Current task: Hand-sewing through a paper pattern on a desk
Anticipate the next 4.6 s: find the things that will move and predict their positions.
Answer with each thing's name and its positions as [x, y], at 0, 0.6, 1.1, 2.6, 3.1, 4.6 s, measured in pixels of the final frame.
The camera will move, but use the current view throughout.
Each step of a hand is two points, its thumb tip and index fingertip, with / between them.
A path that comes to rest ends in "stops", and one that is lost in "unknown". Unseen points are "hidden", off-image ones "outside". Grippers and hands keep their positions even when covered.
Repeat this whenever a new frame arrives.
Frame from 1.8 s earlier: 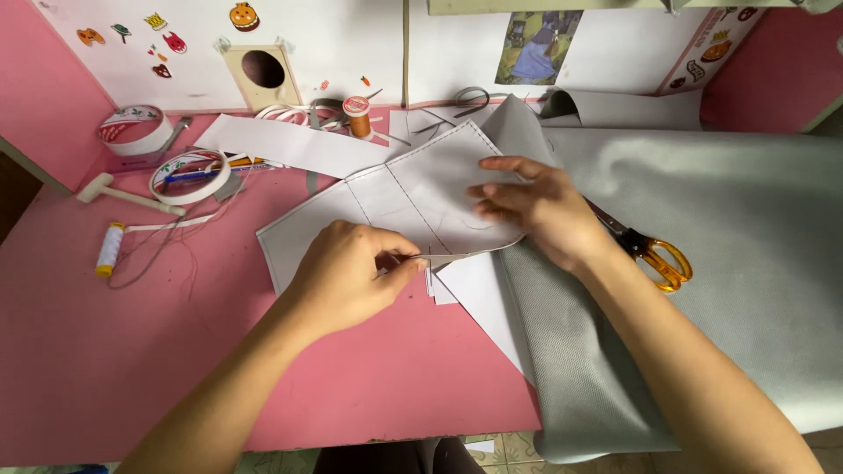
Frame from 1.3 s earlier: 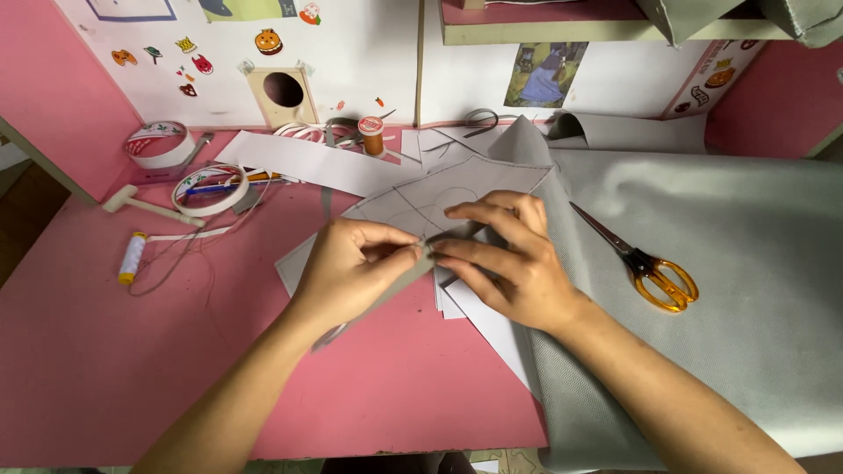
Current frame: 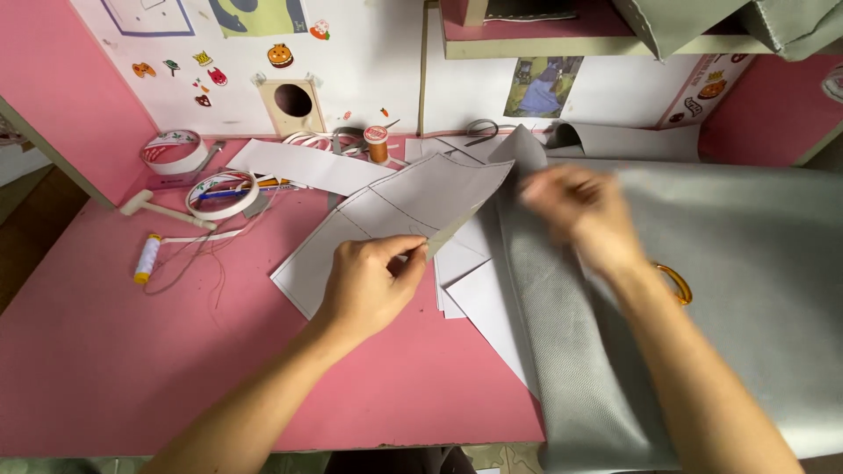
white paper pattern stitched to grey fabric: [393, 229] [397, 232] [407, 236] [424, 249] stops
sewing needle with brown thread: [524, 192] [500, 215] [571, 163] [458, 305] [458, 307] [465, 301]
left hand: [416, 251]/[426, 250] [430, 260]/[437, 262] [442, 270]/[447, 273] [448, 323]/[448, 322] [448, 323]/[448, 321] [445, 316]/[433, 328]
right hand: [519, 192]/[527, 191] [500, 213]/[498, 212] [575, 164]/[575, 165] [463, 297]/[454, 305] [463, 298]/[457, 307] [470, 300]/[459, 297]

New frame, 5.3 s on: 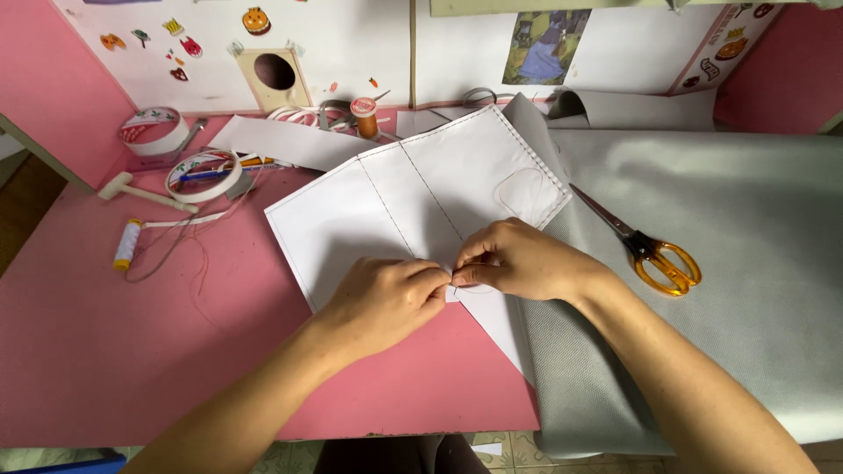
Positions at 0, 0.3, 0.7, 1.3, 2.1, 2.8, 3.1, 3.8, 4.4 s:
white paper pattern stitched to grey fabric: [416, 215] [424, 215] [415, 206] [412, 203] [410, 206] [399, 203] [394, 204] [412, 214] [429, 225]
sewing needle with brown thread: [454, 286] [460, 275] [494, 181] [431, 213] [428, 214] [420, 214] [414, 211] [446, 234] outside
left hand: [439, 287]/[433, 293] [445, 285]/[445, 285] [422, 253]/[427, 253] [418, 229]/[413, 220] [420, 230]/[412, 222] [417, 231]/[414, 227] [415, 230]/[416, 230] [431, 252]/[435, 261] [425, 306]/[426, 314]
right hand: [455, 281]/[451, 280] [464, 272]/[461, 273] [500, 185]/[498, 191] [444, 220]/[438, 217] [443, 223]/[437, 219] [430, 227]/[435, 218] [442, 221]/[445, 225] [447, 217]/[445, 236] outside/[840, 138]

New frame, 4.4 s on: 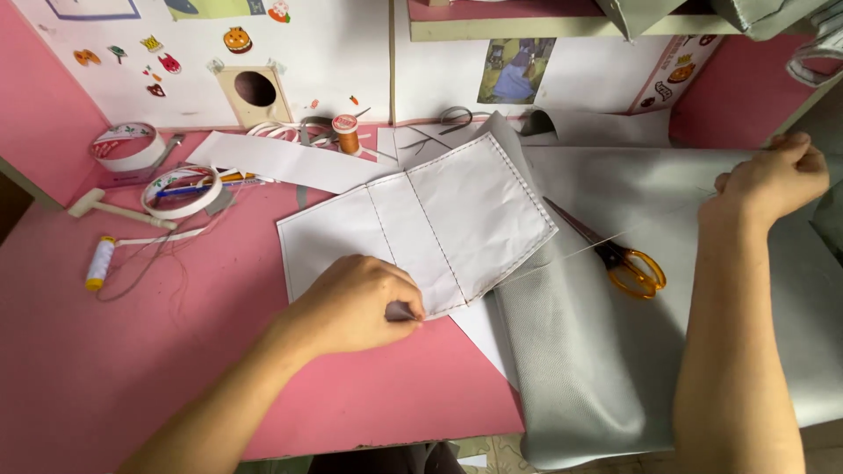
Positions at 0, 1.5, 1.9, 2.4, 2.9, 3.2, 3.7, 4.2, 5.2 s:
sewing needle with brown thread: [788, 140] [425, 232] [454, 206] [599, 133] [459, 242] [451, 252] [415, 229] [425, 250] [429, 299]
left hand: [409, 317]/[411, 325] [401, 331]/[398, 337] [385, 284]/[386, 249] [412, 320]/[427, 320] [450, 271]/[449, 245] [452, 273]/[446, 255] [416, 242]/[416, 233] [428, 259]/[395, 236] [425, 326]/[410, 290]
right hand: [800, 147]/[773, 153] [436, 253]/[433, 240] [454, 210]/[454, 211] [607, 135]/[601, 122] [457, 223]/[443, 204] [443, 235]/[425, 221] [435, 240]/[428, 255] [436, 225]/[423, 226] [432, 291]/[430, 288]

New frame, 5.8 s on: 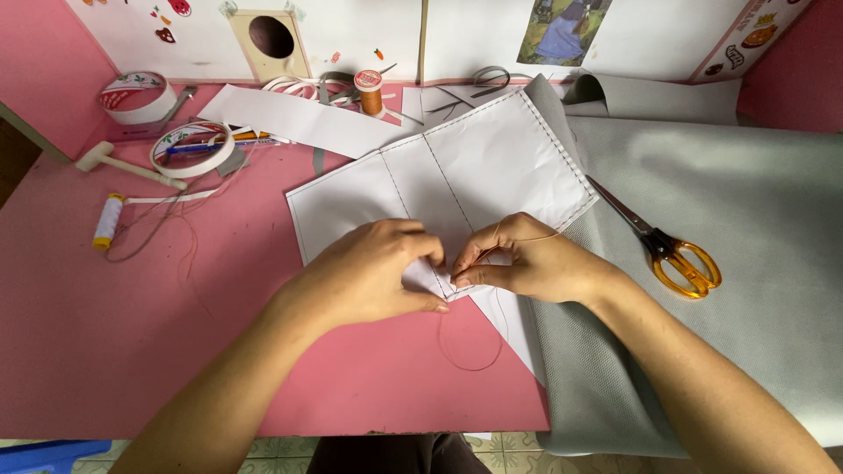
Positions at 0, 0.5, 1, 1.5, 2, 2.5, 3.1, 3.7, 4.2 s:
white paper pattern stitched to grey fabric: [435, 213] [435, 215] [437, 212] [448, 197] [454, 187] [440, 169] [440, 174] [467, 172] [439, 168]
sewing needle with brown thread: [453, 283] [455, 277] [456, 269] [455, 264] [461, 240] [503, 180] [634, 105] [484, 197] [719, 67]
left hand: [434, 309]/[432, 277] [421, 298]/[419, 312] [416, 280]/[414, 305] [438, 260]/[421, 274] [461, 225]/[447, 236] [424, 196]/[428, 193] [430, 196]/[436, 193] [467, 201]/[474, 206] [397, 155]/[400, 161]
right hand: [456, 287]/[454, 281] [460, 277]/[459, 280] [461, 271]/[468, 275] [461, 258]/[458, 267] [469, 232]/[471, 244] [510, 190]/[497, 181] [630, 109]/[638, 83] [495, 206]/[483, 211] [717, 71]/[729, 77]

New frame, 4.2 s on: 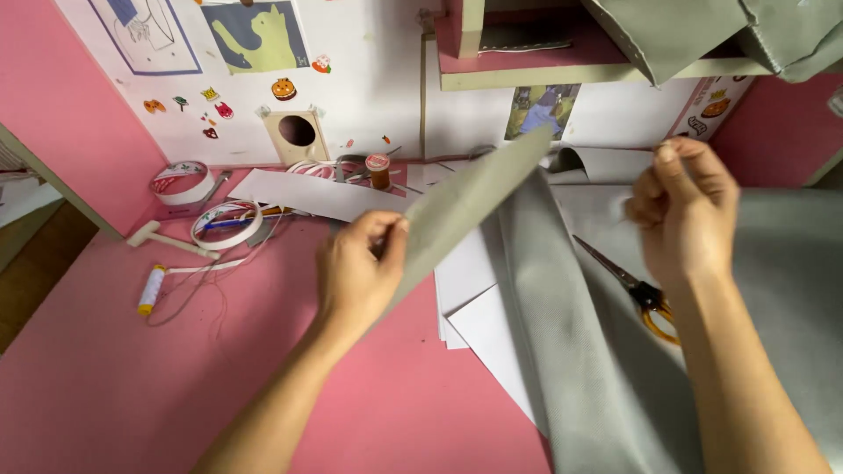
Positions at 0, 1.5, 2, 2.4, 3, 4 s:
white paper pattern stitched to grey fabric: [437, 234] [452, 251] [446, 257] stops
sewing needle with brown thread: [656, 149] [634, 180] [489, 290] [480, 318] stops
left hand: [399, 226]/[403, 231] [474, 296]/[479, 296] [471, 331]/[467, 327] [467, 333]/[465, 329] [471, 332]/[467, 327] [453, 329]/[441, 345]
right hand: [656, 152]/[665, 156] [621, 193]/[636, 170] [500, 285]/[482, 285] [485, 316]/[470, 320] [488, 312]/[475, 317] [480, 311]/[474, 320]

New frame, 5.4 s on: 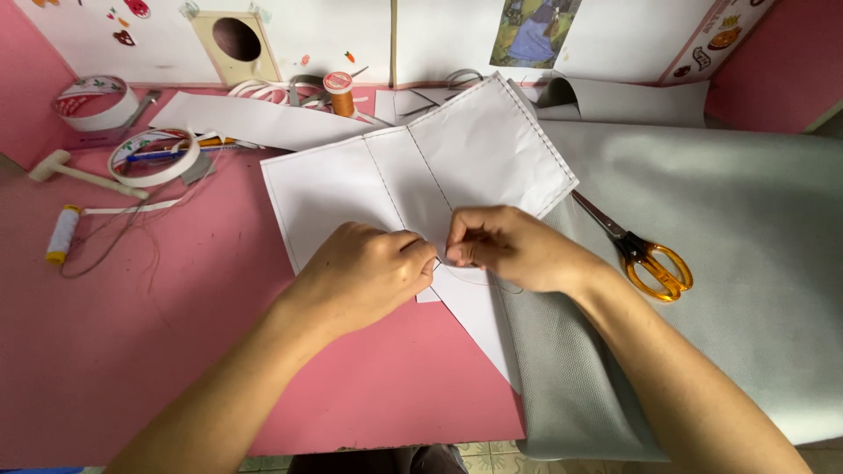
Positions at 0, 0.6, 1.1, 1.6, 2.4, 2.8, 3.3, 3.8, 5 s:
white paper pattern stitched to grey fabric: [411, 195] [411, 198] [418, 188] [417, 186] [414, 185] [412, 188] [412, 183] [419, 189] [409, 214]
sewing needle with brown thread: [444, 263] [509, 187] [450, 195] [448, 199] [447, 196] [435, 196] [428, 192] [450, 227] [447, 207]
left hand: [410, 257]/[399, 281] [424, 244]/[421, 257] [424, 204]/[424, 192] [421, 202]/[420, 183] [423, 202]/[418, 185] [431, 219]/[435, 210] [425, 216]/[433, 221] [434, 242]/[431, 255] [466, 283]/[461, 290]
right hand: [453, 247]/[453, 259] [510, 164]/[508, 172] [455, 209]/[465, 217] [454, 214]/[463, 224] [453, 209]/[459, 216] [453, 210]/[458, 223] [451, 206]/[459, 212] [451, 234]/[456, 235] [449, 218]/[447, 214]

